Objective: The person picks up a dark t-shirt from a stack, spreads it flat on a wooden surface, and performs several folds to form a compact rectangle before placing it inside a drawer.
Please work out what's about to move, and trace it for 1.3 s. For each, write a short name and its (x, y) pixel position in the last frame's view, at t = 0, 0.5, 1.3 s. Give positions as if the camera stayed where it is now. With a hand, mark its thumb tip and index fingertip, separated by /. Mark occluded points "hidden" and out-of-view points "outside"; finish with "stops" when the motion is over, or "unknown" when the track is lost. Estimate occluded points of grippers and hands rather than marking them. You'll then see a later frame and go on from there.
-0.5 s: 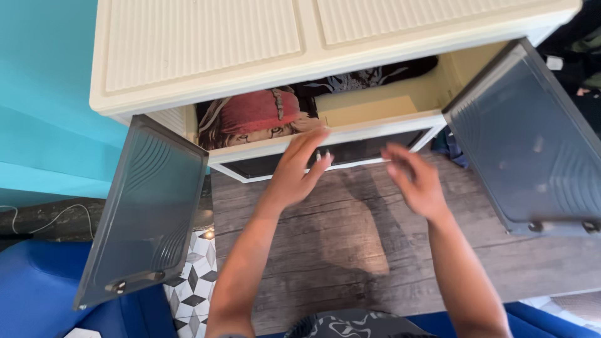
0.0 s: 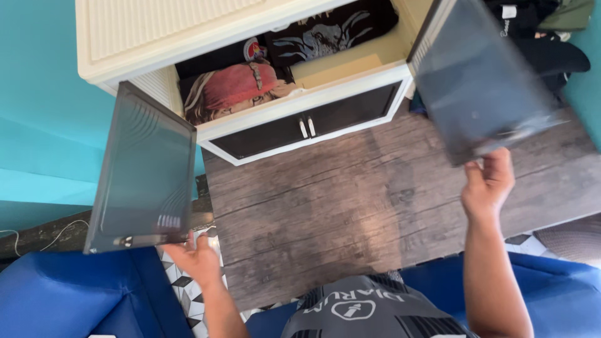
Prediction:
dark translucent cabinet door: (146, 169) (209, 116) (200, 85)
dark translucent cabinet door: (479, 80) (349, 37) (349, 37)
left hand: (203, 236)/(166, 228) (279, 197)/(265, 171) (317, 158)/(293, 148)
right hand: (468, 162)/(484, 148) (454, 206)/(452, 193) (519, 84)/(521, 73)

